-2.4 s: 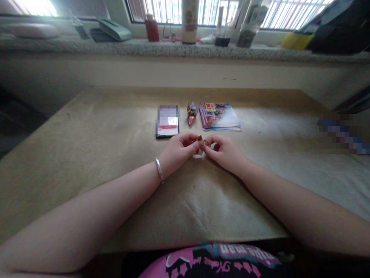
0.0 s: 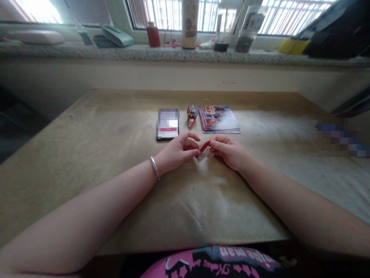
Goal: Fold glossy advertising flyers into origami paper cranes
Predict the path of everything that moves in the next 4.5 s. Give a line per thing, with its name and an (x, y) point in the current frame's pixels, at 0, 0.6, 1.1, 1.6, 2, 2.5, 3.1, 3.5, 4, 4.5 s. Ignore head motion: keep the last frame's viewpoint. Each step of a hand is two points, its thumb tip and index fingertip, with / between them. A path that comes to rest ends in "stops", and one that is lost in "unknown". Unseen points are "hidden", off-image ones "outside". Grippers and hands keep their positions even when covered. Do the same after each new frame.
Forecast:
red and white paper crane: (204, 150) (200, 144) (201, 143) stops
left hand: (201, 153)/(199, 143) (200, 146)/(199, 143) (201, 145)/(201, 145) (200, 142)/(199, 144) (196, 141)/(189, 144) (198, 143)/(188, 145) (200, 141)/(188, 144) (201, 143)/(196, 145) stops
right hand: (208, 142)/(209, 147) (201, 144)/(205, 147) (202, 143)/(204, 146) (204, 141)/(207, 144) (204, 140)/(211, 143) (207, 139)/(213, 140) (204, 139)/(208, 142) (200, 141)/(202, 141) (204, 139)/(207, 143) (205, 139)/(210, 143)

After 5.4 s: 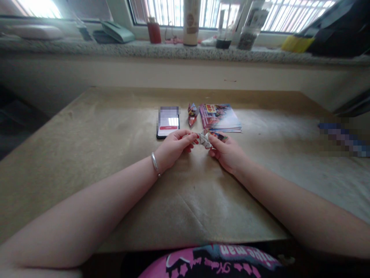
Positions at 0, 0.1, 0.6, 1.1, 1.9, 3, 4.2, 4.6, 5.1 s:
red and white paper crane: (203, 140) (203, 139) (203, 138) (202, 138) (202, 138) (200, 134) (201, 131) (203, 130) (193, 117)
left hand: (200, 136)/(196, 141) (199, 134)/(196, 142) (196, 133)/(195, 141) (198, 134)/(196, 143) (196, 133)/(195, 140) (194, 130)/(192, 139) (194, 134)/(194, 140) (194, 137)/(190, 149) (194, 137)/(193, 148)
right hand: (206, 135)/(207, 138) (206, 135)/(205, 137) (208, 136)/(208, 138) (207, 133)/(206, 136) (207, 133)/(204, 134) (212, 129)/(207, 133) (210, 140)/(211, 131) (210, 130)/(213, 134) (199, 117)/(200, 120)

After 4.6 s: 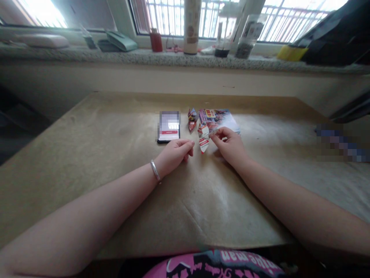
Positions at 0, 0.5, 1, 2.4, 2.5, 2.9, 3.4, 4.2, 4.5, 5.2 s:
red and white paper crane: (204, 137) (194, 124) (191, 114) stops
glossy advertising flyer sheet: (220, 120) (220, 120) (220, 120) (220, 120) (220, 120) (219, 114) (219, 115) (209, 130) (209, 141) (208, 149)
left hand: (195, 143)/(191, 155) (196, 143)/(194, 154) (195, 142)/(194, 153) (197, 143)/(196, 153) (197, 144)/(197, 154) (198, 144)/(196, 154) (196, 144)/(195, 154) (195, 150)/(201, 152) (196, 153)/(205, 149) (201, 162)/(203, 150)
right hand: (211, 136)/(213, 139) (199, 123)/(201, 125) (198, 112)/(198, 115) (223, 131)/(220, 127) (223, 131)/(221, 128) (215, 134)/(213, 124) (221, 131)/(218, 131) (219, 158)/(216, 162) (221, 166)/(218, 169) (221, 159)/(220, 162)

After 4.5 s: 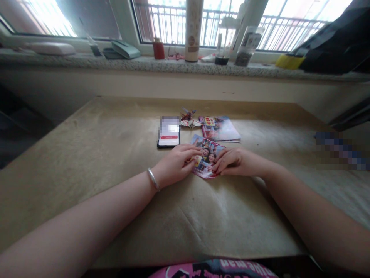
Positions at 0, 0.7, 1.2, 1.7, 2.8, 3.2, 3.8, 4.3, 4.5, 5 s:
glossy advertising flyer sheet: (206, 156) (206, 162) (208, 168) (207, 169) (206, 171) (205, 171) (204, 173) (205, 175) (205, 175) (202, 174)
left hand: (196, 160)/(204, 157) (200, 169)/(203, 157) (199, 169)/(203, 160) (200, 169)/(203, 168) (201, 170)/(200, 172) (202, 171)/(201, 171) (199, 166)/(198, 151) (200, 169)/(201, 157) (199, 168)/(198, 149) (200, 159)/(200, 156)
right hand: (220, 175)/(217, 177) (220, 167)/(219, 170) (213, 158)/(208, 157) (208, 156)/(205, 156) (202, 158)/(203, 158) (203, 156)/(203, 158) (203, 156)/(203, 154) (204, 156)/(204, 154) (204, 156)/(204, 154) (203, 154)/(204, 159)

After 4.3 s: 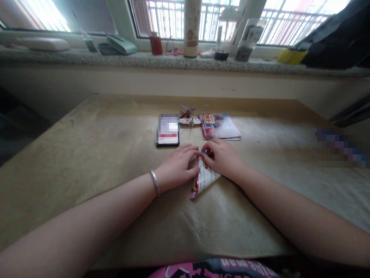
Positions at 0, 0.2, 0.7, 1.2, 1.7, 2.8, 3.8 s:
glossy advertising flyer sheet: (205, 175) (205, 175) (202, 174) (196, 165) (195, 166) (200, 165) (200, 166)
left hand: (199, 168)/(201, 156) (199, 167)/(197, 148) (199, 158)/(199, 154) (201, 150)/(197, 154) (199, 151)/(194, 153) (200, 153)/(196, 157) (202, 157)/(198, 158)

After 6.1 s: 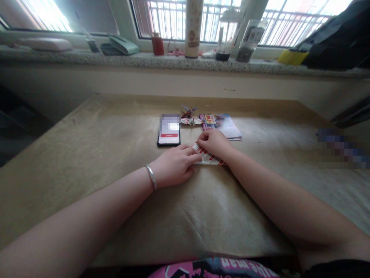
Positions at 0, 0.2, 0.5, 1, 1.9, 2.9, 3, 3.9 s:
right hand: (200, 142)/(199, 144) (200, 142)/(198, 144) (199, 142)/(199, 144) (200, 143)/(199, 144) (210, 169)/(202, 170) (239, 169)/(231, 172) (241, 170)/(233, 172) (221, 166)/(213, 168)

